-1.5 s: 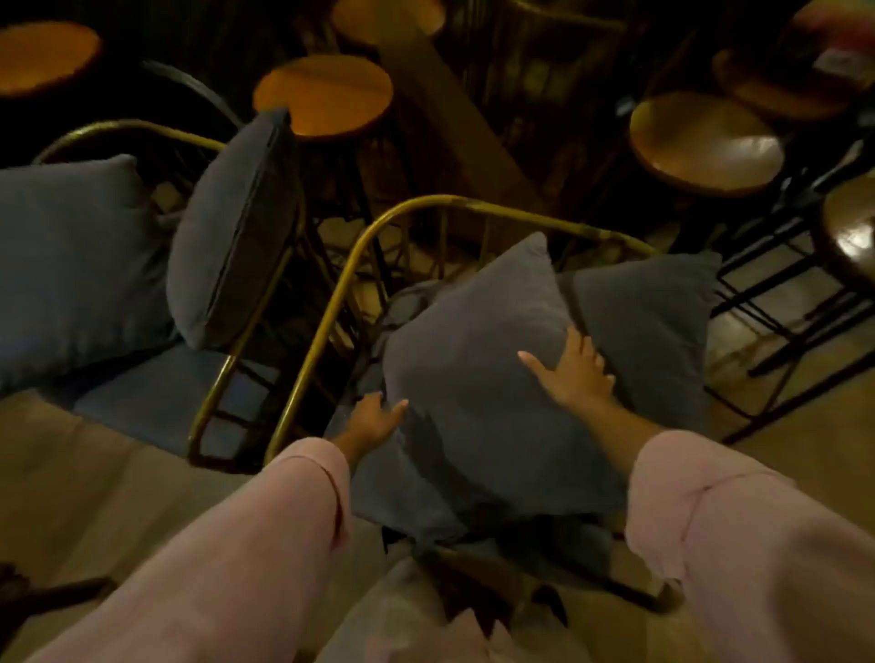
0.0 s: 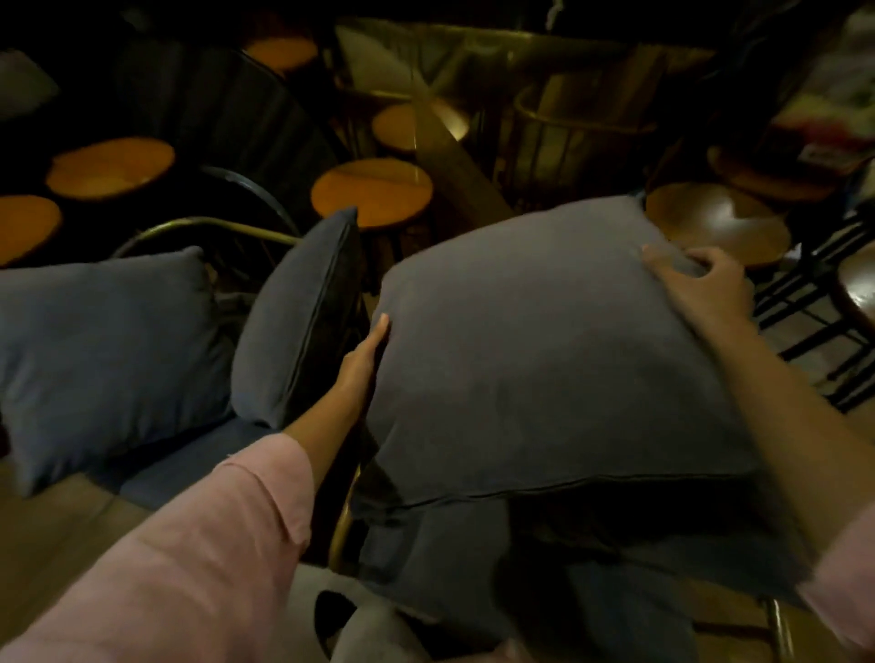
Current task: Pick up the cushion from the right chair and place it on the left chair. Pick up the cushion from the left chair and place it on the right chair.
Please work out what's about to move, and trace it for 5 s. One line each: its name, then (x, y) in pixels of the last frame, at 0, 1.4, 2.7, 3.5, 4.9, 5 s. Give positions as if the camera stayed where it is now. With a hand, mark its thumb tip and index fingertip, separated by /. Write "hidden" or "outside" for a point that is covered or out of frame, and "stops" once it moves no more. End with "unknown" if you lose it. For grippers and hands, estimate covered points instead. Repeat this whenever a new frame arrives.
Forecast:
grey square cushion: (547, 355) (165, 292) hidden hidden (205, 297) (205, 297)
grey square cushion: (670, 533) (670, 533) (648, 393) (559, 442) (535, 378) (535, 378)
left hand: (392, 308)/(389, 329) (106, 291)/(74, 284) (543, 384)/(536, 399) (489, 400)/(468, 424) (119, 342)/(102, 331) (79, 331)/(51, 328)
right hand: (650, 245)/(680, 253) (194, 284)/(232, 266) (693, 395)/(763, 404) (656, 456)/(654, 470) (266, 290)/(300, 272) (224, 268)/(278, 255)

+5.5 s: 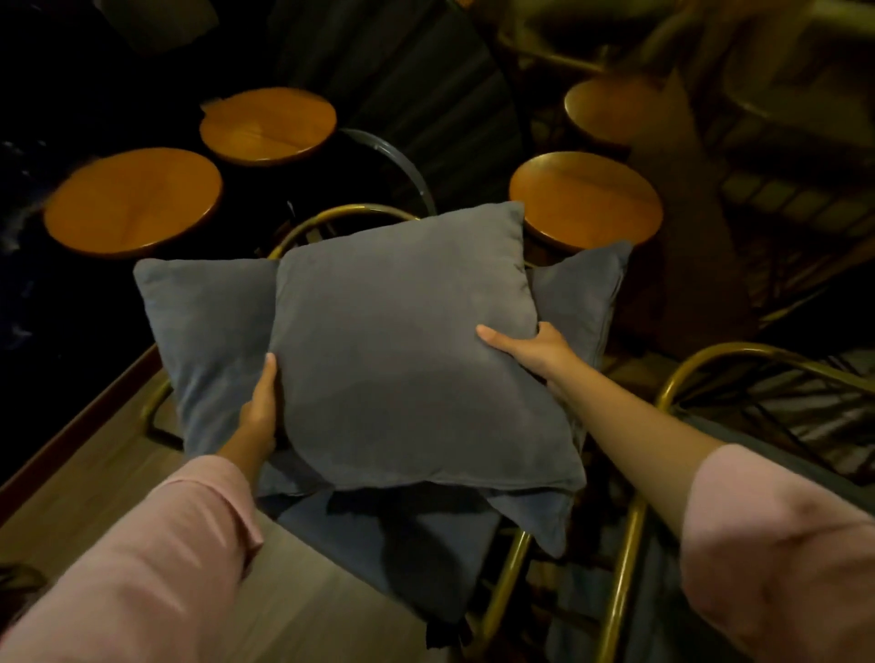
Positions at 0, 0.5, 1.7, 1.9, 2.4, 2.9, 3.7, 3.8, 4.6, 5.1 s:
grey square cushion: (410, 355) (444, 367) outside outside (874, 433) outside stops
grey square cushion: (577, 308) (577, 308) (577, 308) (577, 308) (577, 308) (577, 308) (516, 387) (510, 388) (521, 386) (530, 400)
left hand: (280, 349)/(299, 381) (278, 326)/(289, 342) outside outside outside/(839, 407) (712, 426)/(680, 410) (417, 382)/(399, 379) (422, 366)/(405, 367) (451, 324)/(466, 333) (433, 314)/(430, 345)
right hand: (479, 325)/(517, 325) (582, 342)/(613, 305) outside outside outside outside (538, 365)/(615, 358) (533, 363)/(611, 354) (552, 363)/(611, 346) (644, 406)/(676, 391)

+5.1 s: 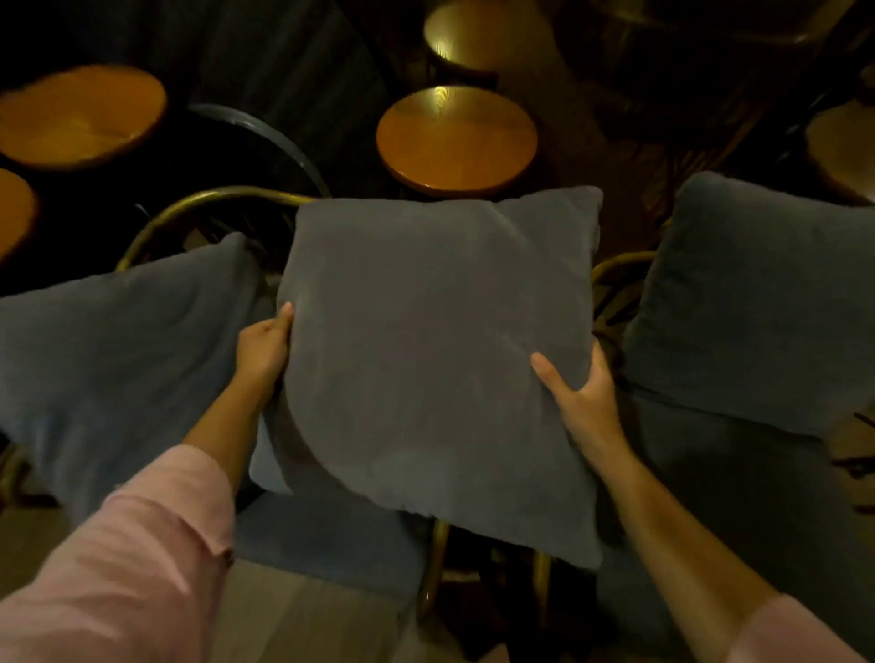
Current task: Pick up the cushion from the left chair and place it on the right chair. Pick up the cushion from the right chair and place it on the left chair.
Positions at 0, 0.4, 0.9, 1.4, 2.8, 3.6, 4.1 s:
grey square cushion: (437, 362) (704, 491) outside outside hidden hidden hidden
grey square cushion: (123, 369) (123, 369) (123, 369) (123, 369) (163, 385) (270, 409) (290, 442)
left hand: (291, 301)/(300, 338) (466, 375)/(468, 435) (758, 504)/(685, 478) (711, 524)/(658, 474) (56, 405)/outside (153, 378)/(122, 360) (222, 455)/(182, 434)
right hand: (531, 353)/(564, 325) (855, 464)/(835, 423) outside outside (224, 328)/(279, 334) (311, 428)/(357, 419) (336, 469)/(357, 454)

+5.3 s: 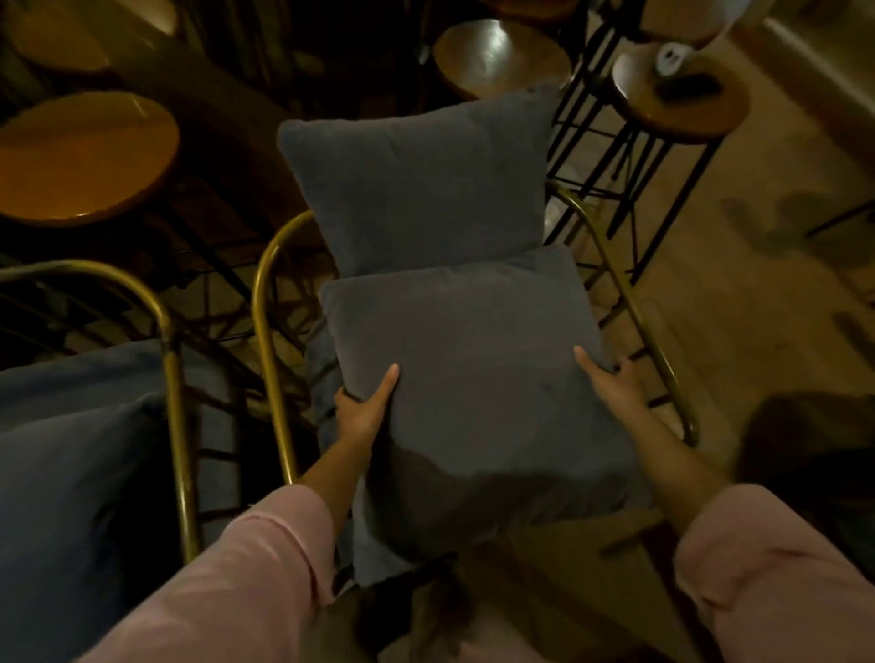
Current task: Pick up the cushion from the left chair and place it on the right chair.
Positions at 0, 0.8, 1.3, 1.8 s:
grey square cushion: (479, 403) (355, 328) outside outside
left hand: (398, 363)/(357, 381) (163, 291)/(194, 316) outside outside
right hand: (569, 344)/(593, 355) (487, 271)/(490, 279) (16, 227)/(129, 222) outside

